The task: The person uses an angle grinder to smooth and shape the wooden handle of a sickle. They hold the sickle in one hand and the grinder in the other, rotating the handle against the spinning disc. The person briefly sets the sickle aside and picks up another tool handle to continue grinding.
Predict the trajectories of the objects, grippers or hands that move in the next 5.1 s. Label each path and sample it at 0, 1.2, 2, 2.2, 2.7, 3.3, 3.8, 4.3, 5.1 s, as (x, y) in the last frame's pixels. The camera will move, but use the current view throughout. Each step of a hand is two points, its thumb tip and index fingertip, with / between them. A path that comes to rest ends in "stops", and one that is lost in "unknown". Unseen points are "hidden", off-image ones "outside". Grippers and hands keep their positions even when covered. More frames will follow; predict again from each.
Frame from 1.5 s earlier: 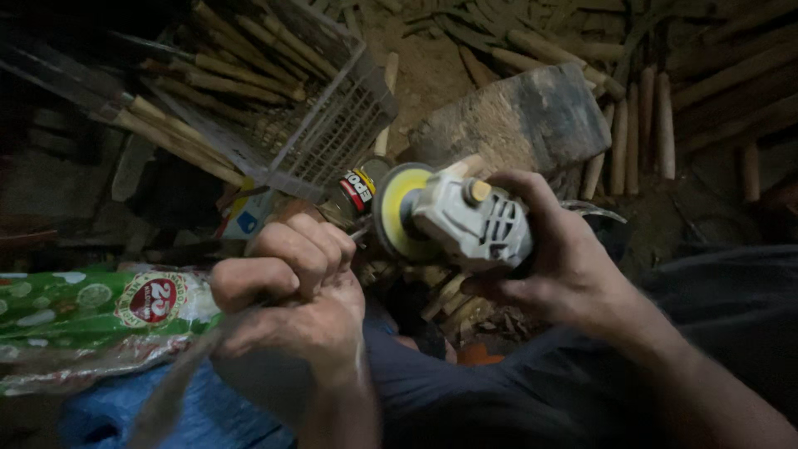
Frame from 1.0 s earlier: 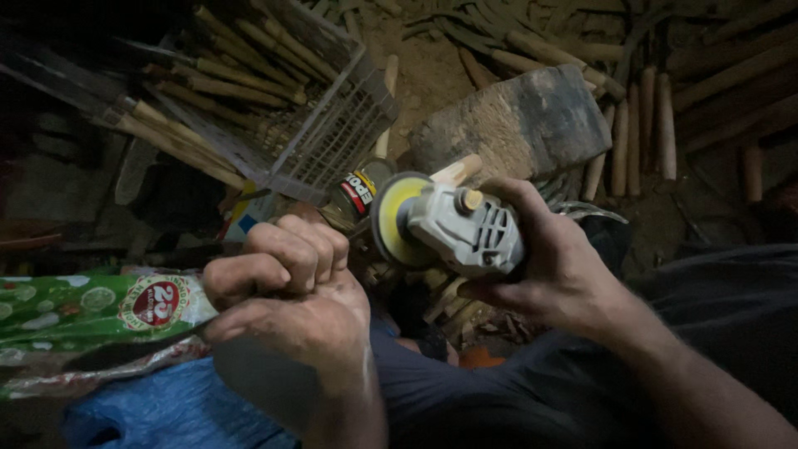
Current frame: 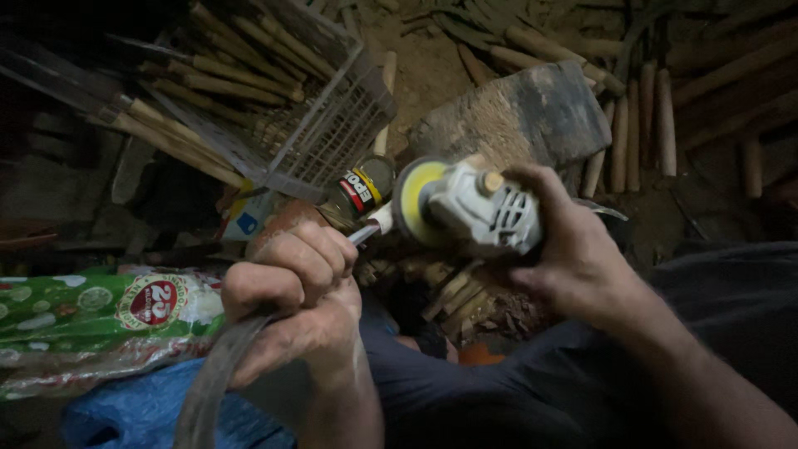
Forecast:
angle grinder with yellow disc: (471, 208) (485, 189) (467, 199) (480, 188) (469, 203) (456, 225) (468, 216) (483, 211) (467, 217)
sickle with pale wooden handle: (359, 236) (325, 234) (338, 238) (336, 237) (339, 241) (349, 240) (364, 236) (363, 235) (357, 237)
left hand: (236, 384)/(294, 285) (170, 299)/(249, 283) (187, 291)/(262, 290) (191, 294)/(265, 290) (205, 307)/(267, 294) (224, 311)/(285, 295) (239, 318)/(301, 308) (256, 313)/(303, 294) (220, 301)/(295, 293)
right hand: (485, 279)/(493, 174) (477, 243)/(511, 159) (466, 256)/(477, 169) (487, 244)/(504, 168) (481, 270)/(493, 177) (474, 297)/(481, 190) (480, 285)/(488, 182) (487, 279)/(508, 176) (478, 286)/(491, 189)

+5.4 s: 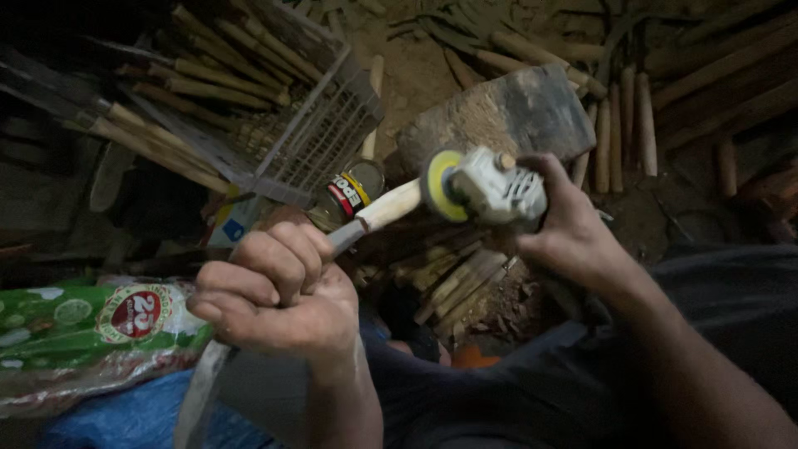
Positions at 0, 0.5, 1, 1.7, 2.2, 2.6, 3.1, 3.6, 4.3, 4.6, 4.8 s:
angle grinder with yellow disc: (486, 188) (486, 180) (497, 173) (471, 190) (480, 187) (482, 188) (460, 217) (458, 232) (488, 192) (475, 196) (477, 201)
sickle with pale wooden handle: (343, 237) (334, 238) (328, 235) (325, 236) (331, 233) (335, 235) (346, 239) stops
left hand: (201, 299)/(269, 289) (185, 298)/(256, 291) (170, 278)/(241, 287) (157, 290)/(240, 284) (161, 287)/(247, 290) (168, 282)/(254, 294) (185, 290)/(271, 299) (201, 295)/(284, 301) (194, 285)/(275, 296) (189, 289)/(271, 300) (186, 290)/(271, 299)
right hand: (486, 243)/(509, 158) (489, 240)/(507, 154) (482, 222)/(516, 147) (477, 245)/(497, 174) (481, 244)/(503, 161) (486, 247)/(506, 165) (480, 280)/(485, 187) (466, 294)/(472, 191) (484, 252)/(510, 159) (479, 254)/(497, 172) (480, 262)/(499, 172)

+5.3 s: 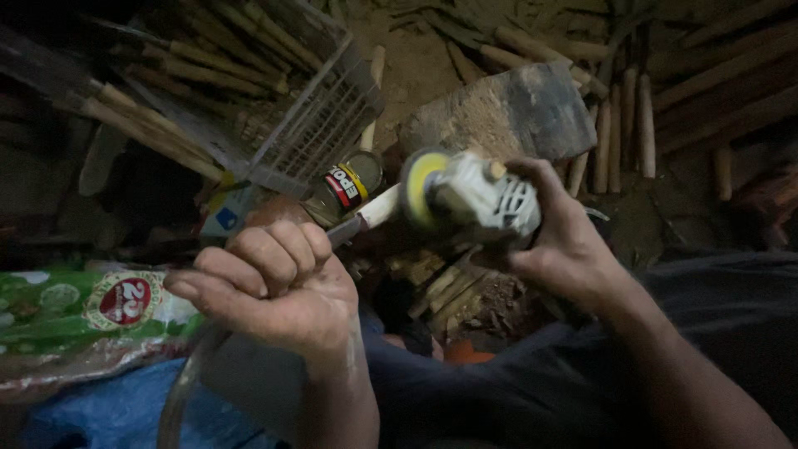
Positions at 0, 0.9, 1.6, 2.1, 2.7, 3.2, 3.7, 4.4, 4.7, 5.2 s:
angle grinder with yellow disc: (474, 196) (475, 197) (467, 203) (457, 209) (490, 176) (461, 204) (456, 210) (455, 225) (471, 209) (481, 193)
sickle with pale wooden handle: (343, 232) (354, 234) (349, 227) (341, 229) (329, 220) (334, 225) (343, 226) (352, 233) stops
left hand: (182, 282)/(262, 289) (199, 290)/(273, 299) (184, 269)/(262, 286) (171, 275)/(254, 284) (151, 259)/(245, 267) (172, 262)/(249, 271) (177, 255)/(257, 268) (193, 266)/(271, 276) (192, 265)/(269, 275) (183, 261)/(261, 271)
right hand: (479, 266)/(498, 172) (480, 262)/(498, 166) (471, 262)/(491, 173) (471, 270)/(483, 182) (484, 227)/(520, 146) (468, 262)/(481, 180) (468, 277)/(478, 178) (469, 290)/(480, 187) (482, 269)/(495, 177) (489, 259)/(502, 172)

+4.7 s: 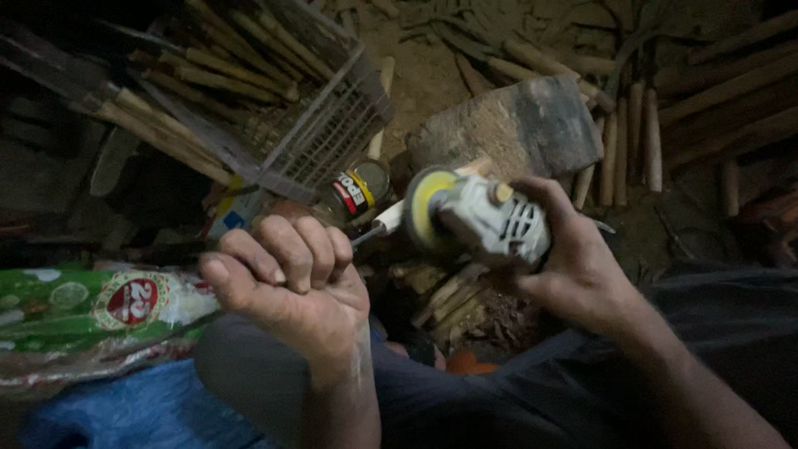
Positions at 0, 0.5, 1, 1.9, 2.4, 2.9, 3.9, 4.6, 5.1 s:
angle grinder with yellow disc: (480, 218) (490, 203) (477, 216) (486, 209) (499, 194) (497, 193) (477, 222) (471, 235) (476, 218)
sickle with pale wooden handle: (364, 237) (361, 235) (363, 238) (367, 241) (357, 235) (346, 229) (370, 238) (373, 240) (366, 235)
left hand: (208, 268)/(281, 279) (198, 263)/(273, 275) (207, 255)/(277, 283) (219, 270)/(281, 293) (208, 259)/(268, 284) (198, 243)/(262, 277) (213, 262)/(277, 273) (225, 251)/(287, 269) (217, 247)/(270, 269)
right hand: (490, 279)/(505, 187) (497, 269)/(511, 183) (484, 273)/(499, 186) (486, 276)/(511, 176) (500, 250)/(522, 165) (494, 248)/(521, 172) (476, 280)/(481, 188) (485, 306)/(494, 195) (497, 284)/(509, 196)

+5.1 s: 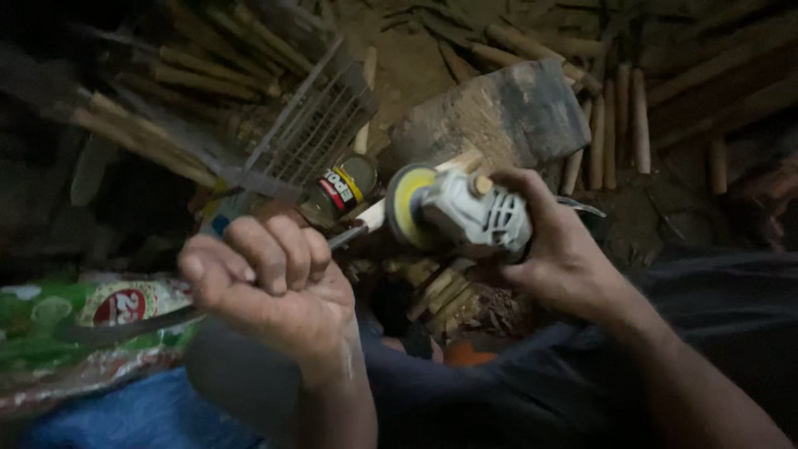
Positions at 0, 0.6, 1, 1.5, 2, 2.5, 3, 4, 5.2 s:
angle grinder with yellow disc: (461, 212) (455, 214) (466, 205) (457, 223) (460, 226) (447, 232) (458, 217) (448, 200) (481, 171)
sickle with pale wooden handle: (345, 237) (348, 241) (342, 239) (351, 247) (348, 246) (338, 245) (344, 243) (324, 233) (302, 215)
left hand: (188, 260)/(248, 277) (198, 269)/(259, 287) (194, 267)/(253, 287) (199, 270)/(261, 283) (193, 264)/(257, 275) (176, 274)/(241, 273) (184, 269)/(245, 272) (154, 266)/(216, 260) (125, 256)/(202, 248)
right hand: (484, 277)/(493, 187) (461, 274)/(466, 188) (475, 270)/(489, 179) (475, 293)/(482, 191) (478, 288)/(484, 192) (464, 300)/(471, 193) (476, 284)/(482, 180) (461, 268)/(475, 177) (474, 223)/(505, 146)

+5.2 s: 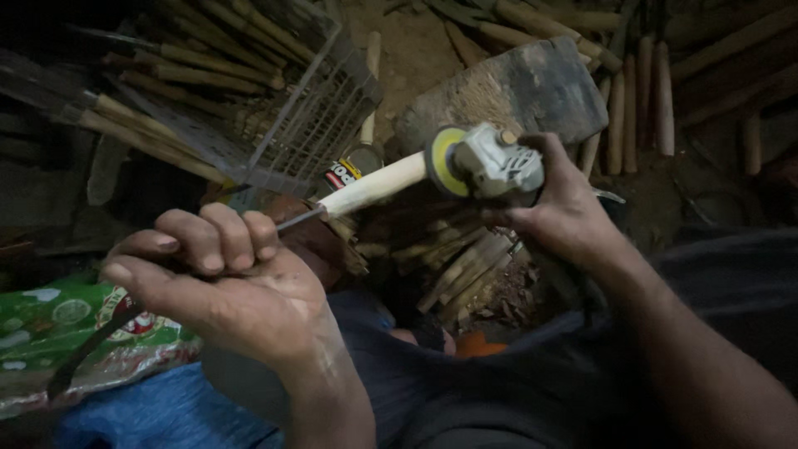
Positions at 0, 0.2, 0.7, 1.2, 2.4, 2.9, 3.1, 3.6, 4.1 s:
angle grinder with yellow disc: (487, 163) (452, 182) (463, 172) (474, 162) (448, 187) (443, 192) (489, 161) (481, 163) (482, 164)
sickle with pale wooden handle: (298, 221) (304, 224) (303, 217) (303, 219) (317, 228) (314, 226) (300, 218) (298, 213) (293, 202)
left hand: (117, 272)/(197, 259) (116, 278)/(192, 255) (131, 275)/(198, 247) (127, 274)/(192, 240) (146, 288)/(204, 249) (138, 273)/(197, 245) (132, 262)/(186, 233) (139, 267)/(174, 227) (137, 263)/(172, 210)
right hand: (480, 219)/(513, 136) (465, 252)/(473, 158) (463, 245)/(484, 147) (472, 229)/(500, 134) (458, 258)/(474, 164) (455, 260)/(470, 164) (477, 217)/(512, 131) (485, 222)/(511, 142) (479, 224)/(510, 135)

